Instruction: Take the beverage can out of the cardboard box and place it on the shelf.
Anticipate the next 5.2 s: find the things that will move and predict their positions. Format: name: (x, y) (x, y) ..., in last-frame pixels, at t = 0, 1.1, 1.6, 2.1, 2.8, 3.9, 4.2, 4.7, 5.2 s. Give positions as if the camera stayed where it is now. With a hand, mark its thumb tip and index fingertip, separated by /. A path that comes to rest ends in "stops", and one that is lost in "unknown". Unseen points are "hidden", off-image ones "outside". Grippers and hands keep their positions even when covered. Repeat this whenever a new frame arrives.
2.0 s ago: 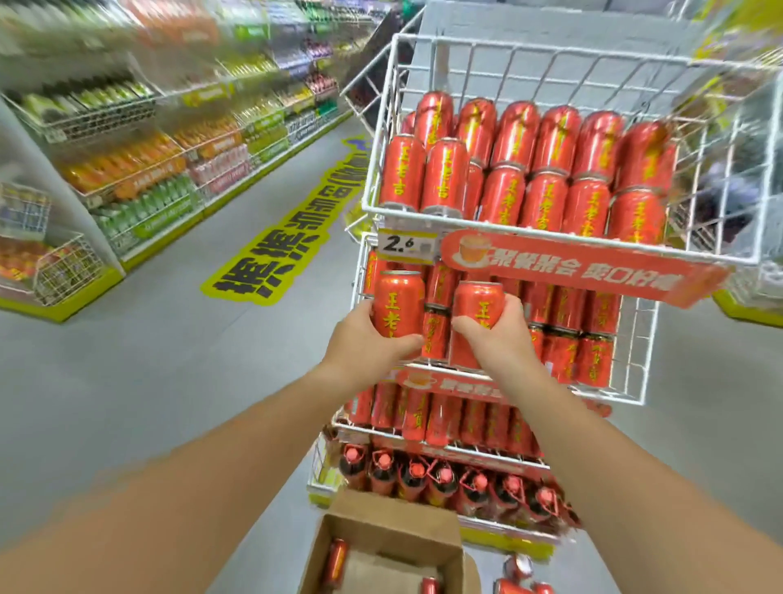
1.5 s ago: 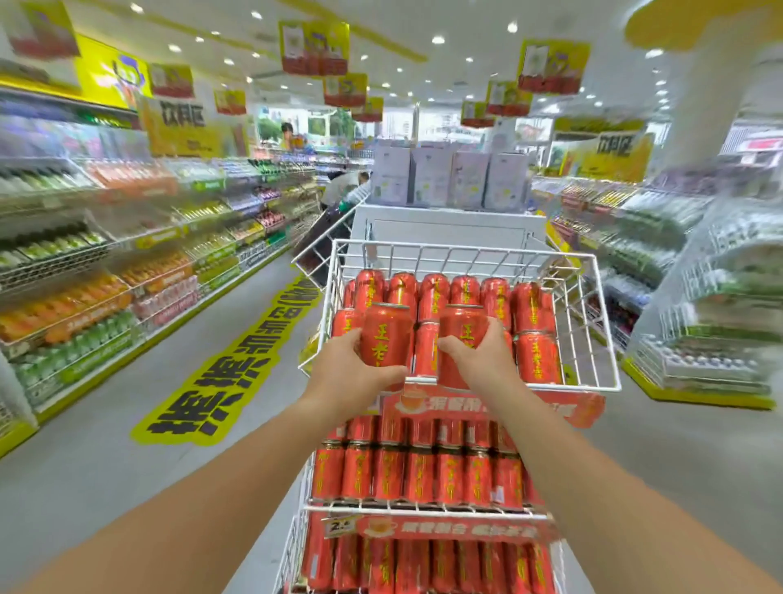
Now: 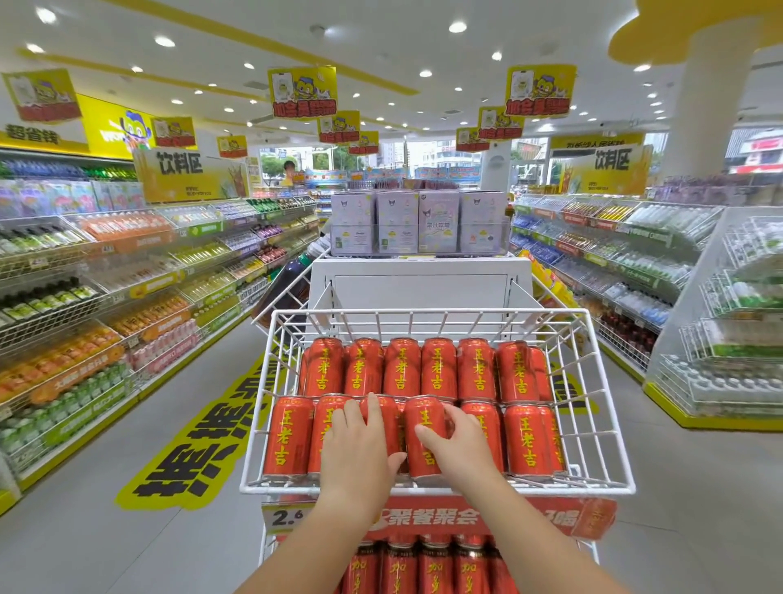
left hand: (408, 441)/(370, 382) (391, 475)/(358, 414) outside/(338, 505) outside outside outside outside outside outside
right hand: (417, 423)/(442, 401) (411, 436)/(442, 415) (374, 567)/(410, 482) outside outside outside outside outside outside

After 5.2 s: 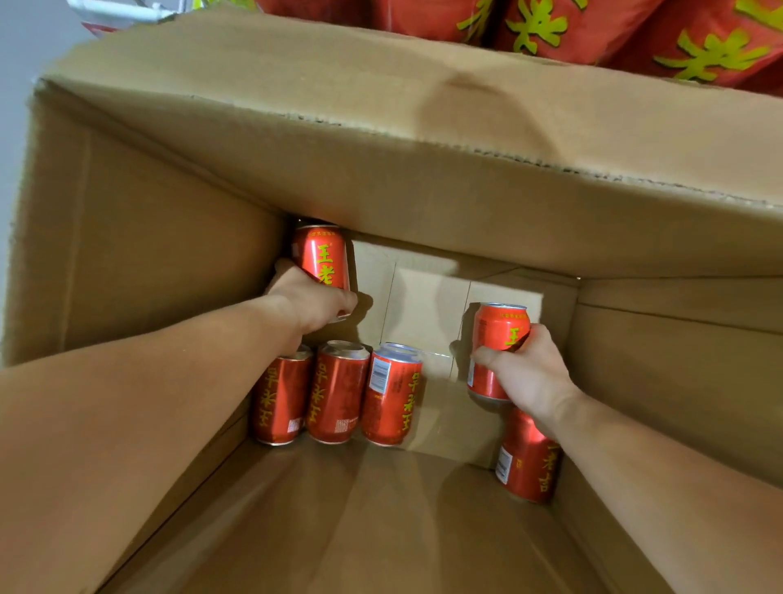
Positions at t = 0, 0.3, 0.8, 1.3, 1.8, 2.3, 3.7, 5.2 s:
red beverage can: (322, 267) (328, 265) (233, 252) hidden hidden hidden hidden hidden
red beverage can: (499, 352) (509, 344) outside hidden hidden hidden hidden hidden
left hand: (358, 303)/(332, 287) (367, 319)/(324, 277) (307, 497)/(173, 233) unknown
right hand: (469, 352)/(502, 335) (476, 350)/(519, 328) (736, 442)/outside unknown

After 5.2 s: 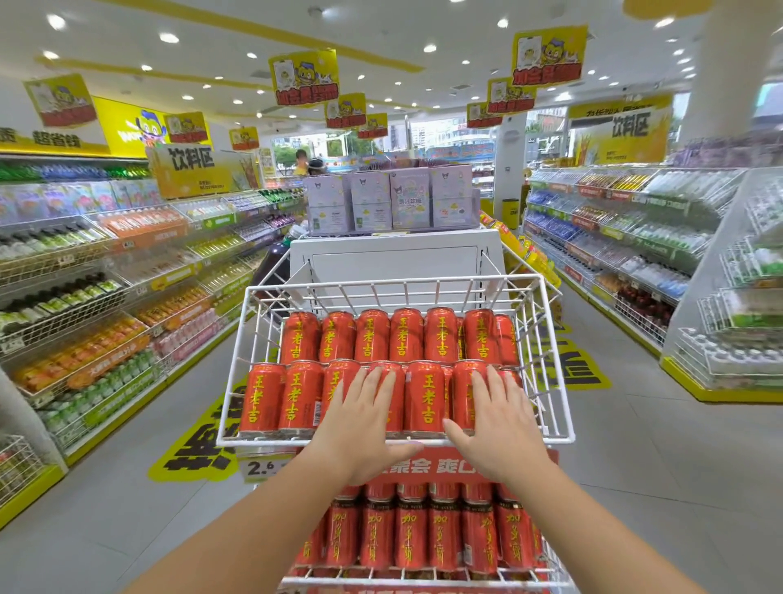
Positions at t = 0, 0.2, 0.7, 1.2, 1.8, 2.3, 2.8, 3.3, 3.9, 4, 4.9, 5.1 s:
left hand: (423, 440)/(391, 367) (388, 473)/(369, 392) outside/(280, 521) outside outside outside outside outside outside outside outside outside
right hand: (443, 412)/(476, 364) (415, 447)/(448, 388) outside/(372, 525) outside outside outside outside outside outside outside outside outside

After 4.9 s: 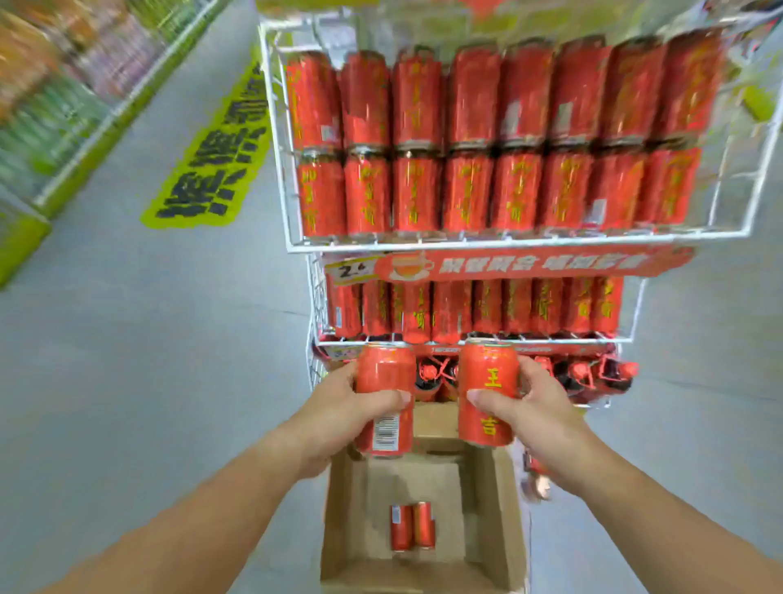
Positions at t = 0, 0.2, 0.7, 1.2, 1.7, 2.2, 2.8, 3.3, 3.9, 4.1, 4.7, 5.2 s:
red beverage can: (385, 399) (381, 310) outside outside outside outside outside outside stops
red beverage can: (488, 392) (528, 326) hidden outside outside outside outside outside outside stops
left hand: (407, 406)/(402, 386) (414, 312)/(399, 277) unknown
right hand: (470, 400)/(484, 370) (501, 334)/(524, 294) unknown

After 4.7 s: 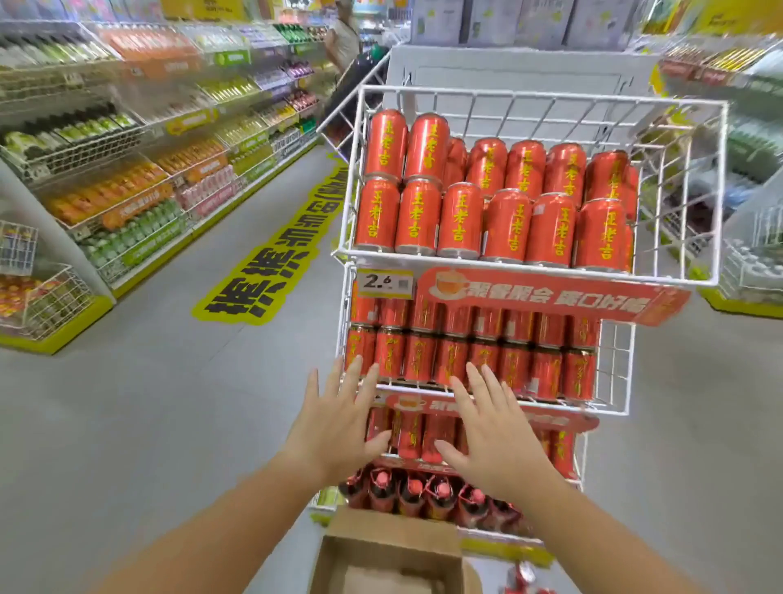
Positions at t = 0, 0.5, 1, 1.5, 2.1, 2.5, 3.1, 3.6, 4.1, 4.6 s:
red beverage can: hidden outside outside outside outside outside (378, 481) (386, 323) (436, 183) (468, 130)
red beverage can: hidden outside outside outside outside outside (441, 487) (482, 328) (527, 186) (537, 137)
left hand: (386, 438)/(362, 386) (382, 555)/(362, 513) outside outside outside outside/(366, 577) (386, 481)/(386, 470) (400, 322)/(405, 310) (465, 161)/(455, 158) (510, 107)/(476, 108)
right hand: (432, 436)/(453, 376) (421, 559)/(436, 511) outside outside outside outside/(402, 585) (436, 487)/(433, 479) (475, 317)/(466, 310) (521, 162)/(517, 163) (534, 116)/(533, 124)

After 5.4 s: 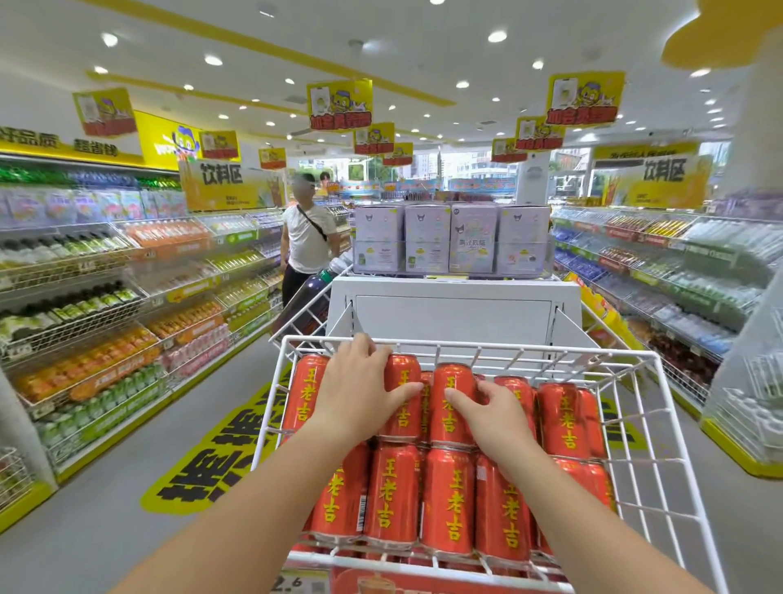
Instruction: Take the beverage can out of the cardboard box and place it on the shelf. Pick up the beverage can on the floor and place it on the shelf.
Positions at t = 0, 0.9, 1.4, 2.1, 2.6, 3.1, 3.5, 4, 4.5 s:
left hand: (421, 377)/(390, 345) (419, 405)/(387, 355) (392, 551)/(383, 432) outside outside outside outside outside outside
right hand: (441, 386)/(456, 384) (444, 394)/(464, 392) (441, 526)/(493, 439) outside outside outside outside outside outside

